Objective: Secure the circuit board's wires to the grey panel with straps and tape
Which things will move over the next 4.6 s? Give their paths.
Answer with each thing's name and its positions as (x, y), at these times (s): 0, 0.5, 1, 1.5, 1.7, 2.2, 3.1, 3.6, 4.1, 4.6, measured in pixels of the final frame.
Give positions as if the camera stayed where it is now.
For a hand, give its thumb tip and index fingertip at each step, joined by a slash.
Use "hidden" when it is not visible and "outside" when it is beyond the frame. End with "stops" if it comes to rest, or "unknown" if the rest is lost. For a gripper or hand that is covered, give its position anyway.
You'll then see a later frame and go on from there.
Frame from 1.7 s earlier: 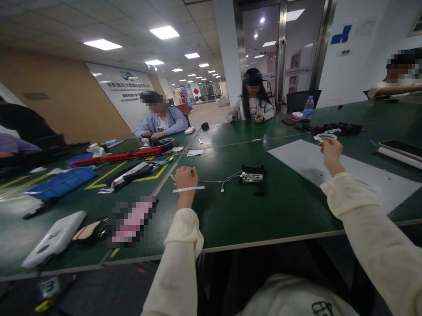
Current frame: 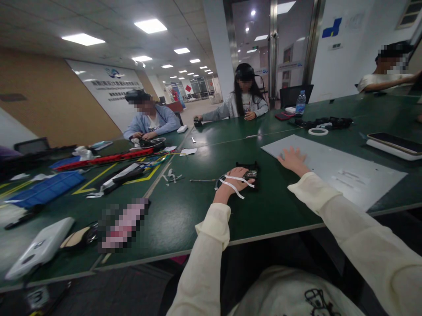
grey metal panel: (330, 170) (331, 170) (326, 170) (313, 168) (307, 169) (296, 170) (262, 183) (265, 183) stops
circuit board in black bracket with wires: (249, 175) (249, 175) (250, 175) (250, 175) (248, 178) (234, 181) (246, 166) (259, 168) (261, 174) (261, 176)
white tape strip: (233, 187) (233, 187) (229, 186) (226, 188) (224, 192) (207, 198) (217, 186) (234, 183) (235, 185) (235, 187)
white tape strip: (239, 179) (239, 179) (237, 179) (234, 181) (233, 185) (216, 189) (224, 175) (241, 174) (243, 177) (243, 179)
left hand: (253, 181)/(248, 171) (253, 183)/(249, 171) (252, 187)/(249, 170) (249, 193)/(247, 171) (247, 199)/(246, 173) (232, 190)/(231, 174) (242, 174)/(238, 159) (256, 176)/(253, 164) (257, 182)/(254, 168) (258, 183)/(255, 169)
right hand: (278, 156)/(284, 151) (277, 159)/(277, 154) (274, 161)/(271, 156) (264, 168)/(259, 163) (260, 170)/(255, 165) (254, 177)/(248, 171) (245, 217)/(229, 215) (245, 217)/(229, 216) (245, 219)/(231, 220) (246, 220)/(231, 220)

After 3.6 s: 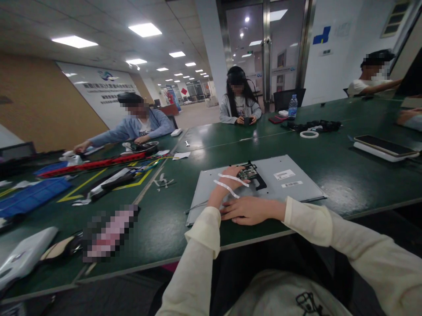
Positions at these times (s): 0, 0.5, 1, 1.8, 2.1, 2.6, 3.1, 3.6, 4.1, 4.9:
circuit board in black bracket with wires: (249, 173) (250, 179) (250, 181) (246, 182) (239, 186) stops
white tape strip: (226, 188) (227, 190) (227, 192) (227, 193) (225, 193) (227, 195) (220, 192) (218, 190) (225, 194) (223, 192)
white tape strip: (233, 178) (235, 181) (235, 184) (229, 181) (226, 181) (227, 185) (234, 171) (236, 173) (240, 177) (237, 177)
left hand: (248, 181)/(245, 169) (249, 186)/(246, 173) (250, 188)/(247, 174) (241, 176)/(240, 172) (235, 172)/(235, 167) (237, 176)/(238, 171) (222, 162)/(241, 167) (230, 164)/(236, 165) (237, 169)/(243, 172) (231, 166)/(237, 167)
right hand: (235, 223)/(220, 222) (235, 225)/(221, 227) (236, 226)/(222, 226) (243, 199)/(234, 201) (243, 178)/(241, 175) (236, 190)/(241, 197) (242, 179)/(241, 184) (243, 180)/(241, 176) (243, 180)/(242, 181) (240, 182)/(242, 184)

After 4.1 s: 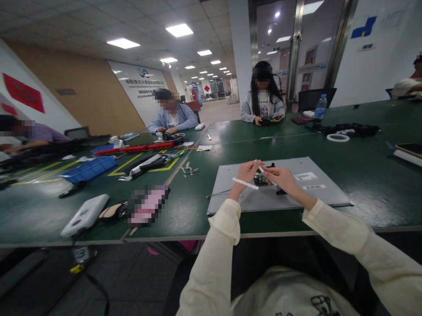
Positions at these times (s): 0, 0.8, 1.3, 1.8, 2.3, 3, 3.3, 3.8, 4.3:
white tape strip: (245, 183) (244, 181) (243, 181) (242, 180) (241, 179) (243, 179) (244, 183) (247, 184) (261, 175)
white tape strip: (262, 169) (259, 169) (258, 169) (255, 167) (259, 161) (265, 159) (271, 160) (274, 164) (273, 167)
left hand: (260, 161)/(265, 166) (255, 158)/(259, 160) (252, 156)/(256, 154) (246, 154)/(253, 158) (243, 152)/(256, 155) (250, 154)/(250, 153) (253, 161)/(252, 155) (258, 164)/(260, 159) (267, 166)/(271, 163)
right hand: (264, 173)/(262, 174) (262, 174)/(263, 177) (264, 175)/(260, 181) (262, 175)/(261, 181) (267, 170)/(262, 173) (273, 164)/(271, 169) (277, 164)/(275, 166) (278, 168)/(276, 170) (277, 168)/(276, 171)

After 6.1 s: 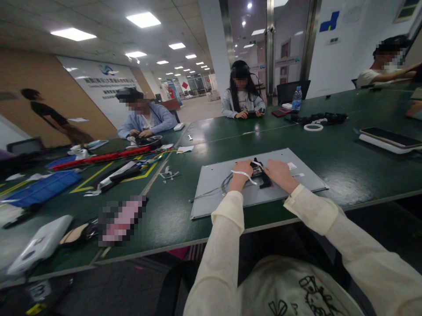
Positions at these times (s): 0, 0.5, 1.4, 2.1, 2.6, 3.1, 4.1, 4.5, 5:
white tape strip: (244, 174) (241, 175) (239, 174) (250, 154) (246, 156) (249, 159) stops
left hand: (249, 166)/(251, 163) (242, 156)/(239, 142) (237, 153)/(238, 144) (245, 149)/(252, 155) (247, 151)/(249, 152) (249, 153)/(251, 154) (234, 146)/(234, 144) (244, 152)/(245, 153) (237, 149)/(237, 147)
right hand: (267, 168)/(270, 167) (250, 168)/(252, 176) (249, 173)/(255, 182) (253, 163)/(253, 167) (251, 166)/(249, 169) (251, 172)/(246, 164) (251, 168)/(249, 172) stops

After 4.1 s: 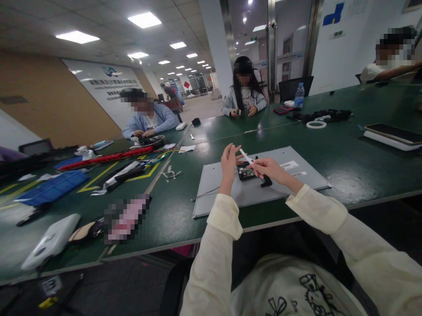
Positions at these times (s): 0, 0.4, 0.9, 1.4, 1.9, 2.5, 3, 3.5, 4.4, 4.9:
left hand: (235, 145)/(235, 143) (245, 151)/(246, 151) (238, 148)/(238, 146) (246, 151)/(251, 154) (246, 150)/(250, 152) (246, 150)/(249, 152) (238, 147)/(239, 144) (250, 153)/(255, 155) (239, 148)/(240, 142) (250, 153)/(256, 154)
right hand: (252, 167)/(250, 171) (251, 166)/(252, 173) (252, 166)/(252, 172) (252, 166)/(252, 171) (252, 165)/(249, 161) (250, 165)/(247, 168) (250, 166)/(245, 168) (251, 165)/(249, 168) (251, 166)/(248, 173) (251, 163)/(250, 169)

